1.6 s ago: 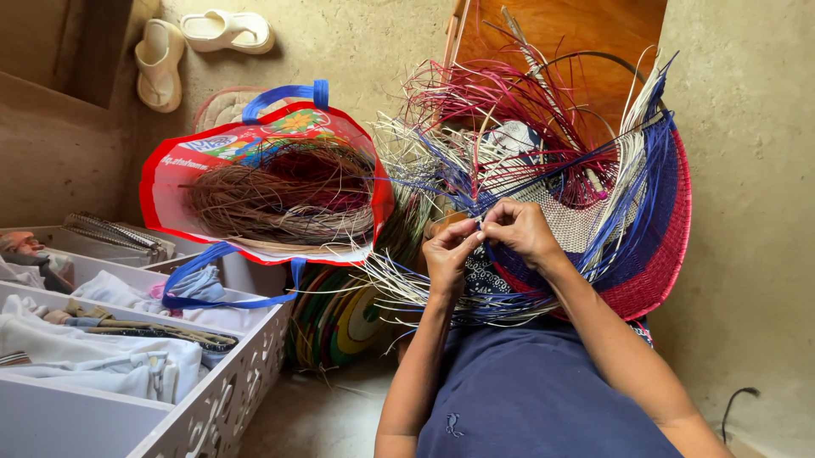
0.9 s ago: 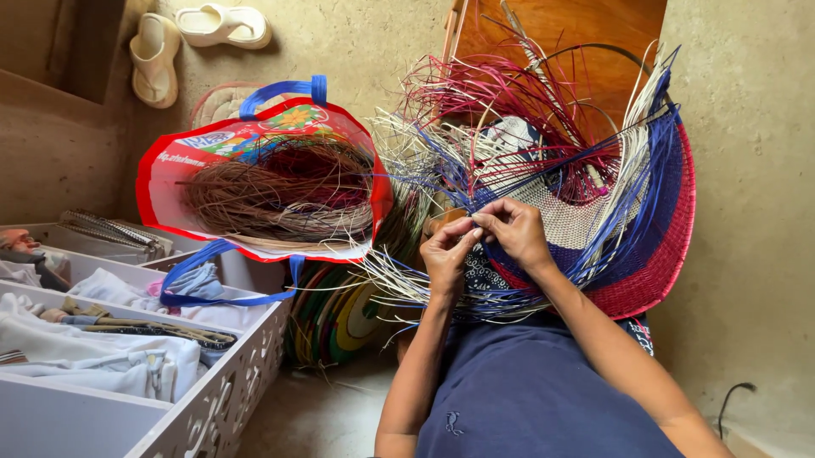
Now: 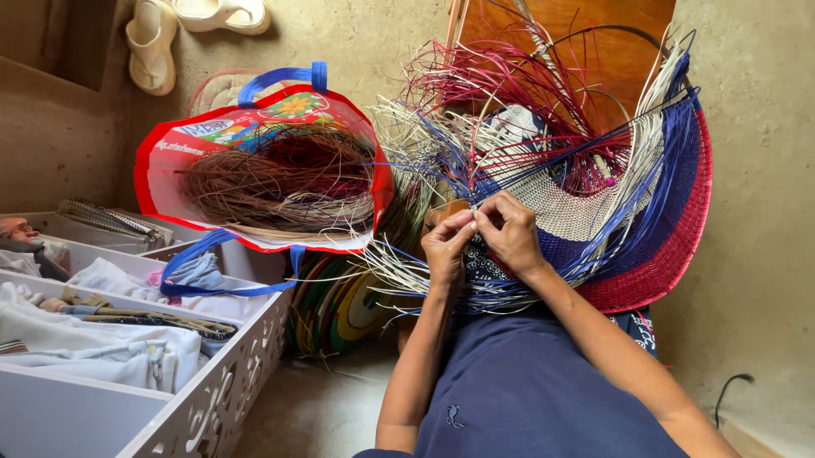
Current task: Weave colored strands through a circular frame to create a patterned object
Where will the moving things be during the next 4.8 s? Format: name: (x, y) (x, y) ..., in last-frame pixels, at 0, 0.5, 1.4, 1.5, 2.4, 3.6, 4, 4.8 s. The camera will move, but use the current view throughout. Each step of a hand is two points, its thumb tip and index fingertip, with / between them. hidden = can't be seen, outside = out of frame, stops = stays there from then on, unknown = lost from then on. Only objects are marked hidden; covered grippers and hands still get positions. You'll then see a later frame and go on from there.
left hand: (479, 224)/(469, 214) (478, 222)/(466, 209) (478, 222)/(463, 205) (475, 222)/(465, 209) (476, 220)/(469, 212) (470, 217)/(468, 211) (462, 213)/(465, 210) (448, 208)/(443, 206)
right hand: (479, 210)/(482, 216) (477, 207)/(480, 215) (476, 210)/(481, 218) (477, 208)/(481, 217) (478, 213)/(479, 217) (473, 212)/(475, 210) (474, 229)/(478, 212) (469, 223)/(477, 215)

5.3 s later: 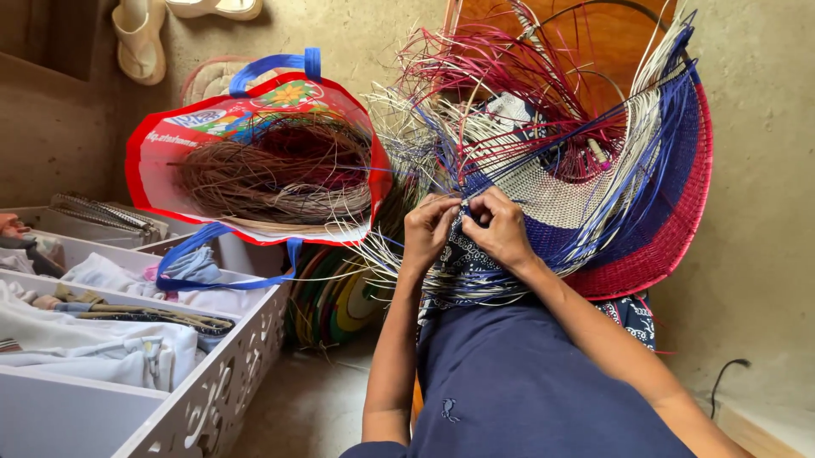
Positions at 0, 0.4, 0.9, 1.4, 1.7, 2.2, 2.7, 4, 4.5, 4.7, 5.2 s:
round woven fan with red, blue and white strands: (573, 168) (574, 168) (573, 168) (551, 175) (542, 184) (556, 169) (561, 165) (543, 163) (576, 155) (585, 153) (587, 155)
left hand: (458, 208)/(462, 201) (459, 207)/(460, 199) (451, 204)/(453, 195) (446, 183)/(439, 175) (400, 132)/(400, 123) (523, 99)/(537, 96) (621, 141)/(609, 141) (595, 142)/(589, 138) (601, 168)/(658, 139) (600, 177)/(662, 175) (621, 217)/(624, 212)
right hand: (462, 218)/(471, 210) (462, 218)/(467, 212) (455, 216)/(462, 208) (553, 166)/(552, 159) (741, 129)/(743, 119) (663, 160)/(653, 152) (649, 103)/(661, 119) (636, 183)/(642, 184) (659, 195)/(663, 197) (680, 200)/(681, 206) (673, 224)/(687, 237)

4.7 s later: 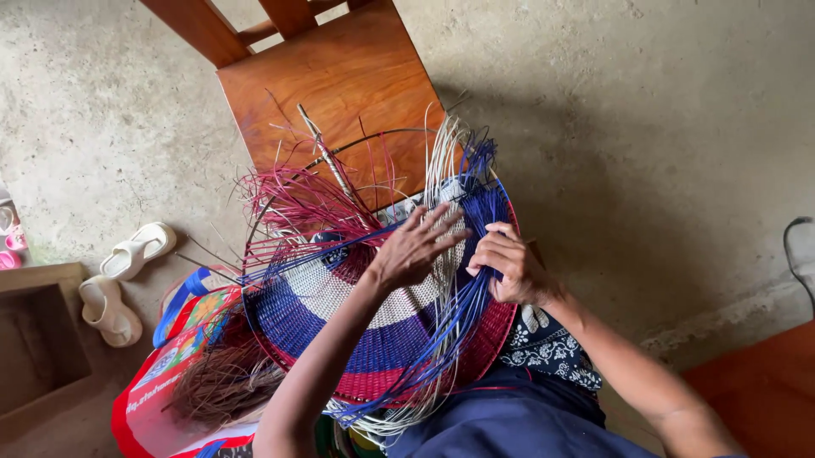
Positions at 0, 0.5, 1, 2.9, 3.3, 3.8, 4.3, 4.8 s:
round woven fan with red, blue and white strands: (379, 271) (379, 275) (378, 276) (386, 271) (399, 268) stops
left hand: (424, 260)/(467, 231) (457, 287)/(457, 280) (456, 257)/(432, 270) (410, 216)/(409, 219) (435, 207)/(430, 207) (440, 212)/(436, 215) stops
right hand: (467, 268)/(473, 270) (471, 294)/(494, 293) (712, 271)/(702, 285) outside (444, 228)/(440, 203) (436, 208)/(438, 205) (429, 182)/(450, 186) (438, 196)/(461, 199)

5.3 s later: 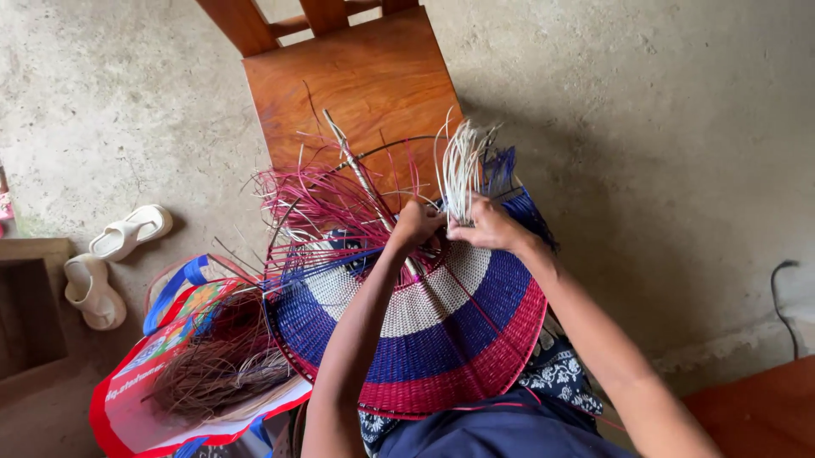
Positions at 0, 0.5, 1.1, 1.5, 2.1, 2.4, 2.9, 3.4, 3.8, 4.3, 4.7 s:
left hand: (447, 218)/(442, 224) (456, 221)/(452, 224) (453, 220)/(450, 206) (451, 217)/(449, 212) (449, 217)/(441, 216) (448, 220)/(441, 216) (451, 214)/(437, 213) (447, 215)/(442, 213) stops
right hand: (447, 235)/(454, 229) (446, 187)/(453, 184) (459, 199)/(461, 194) (460, 215)/(464, 211) (463, 186)/(475, 207) (457, 227)/(462, 222) (460, 211)/(462, 210) (453, 208)/(459, 203) (457, 192)/(471, 193) (464, 230)/(467, 217) (458, 206)/(462, 201)

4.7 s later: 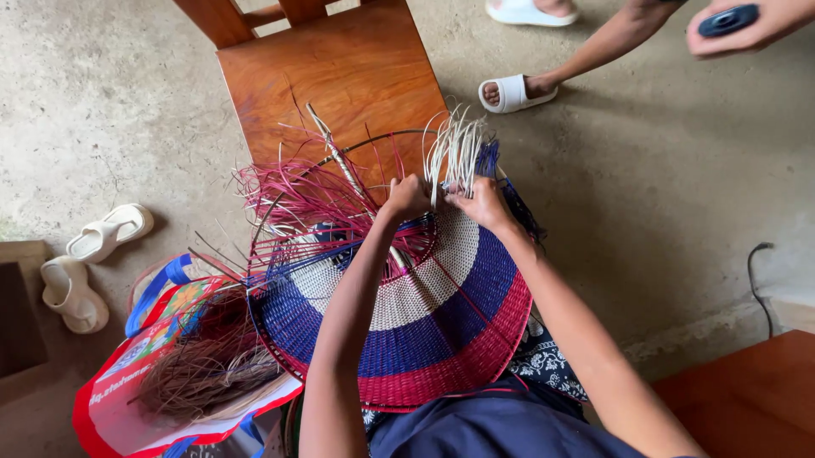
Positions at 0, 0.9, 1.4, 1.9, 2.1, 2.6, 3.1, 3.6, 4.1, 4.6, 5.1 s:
left hand: (434, 205)/(429, 204) (441, 203)/(440, 196) (433, 199)/(433, 198) (437, 204)/(438, 202) (436, 200)/(436, 201) (442, 196)/(439, 186) (447, 197)/(443, 194) (441, 200)/(441, 201) (446, 193)/(438, 196) (442, 191)/(441, 192) (448, 194)/(443, 188)
right hand: (443, 198)/(447, 193) (450, 210)/(453, 204) (448, 190)/(452, 186) (451, 190)/(458, 192) (453, 187)/(460, 185) (454, 184)/(461, 182) (454, 184)/(458, 181) (455, 205)/(456, 202) (452, 205)/(455, 200) (454, 203)/(455, 200) (453, 190)/(457, 187)

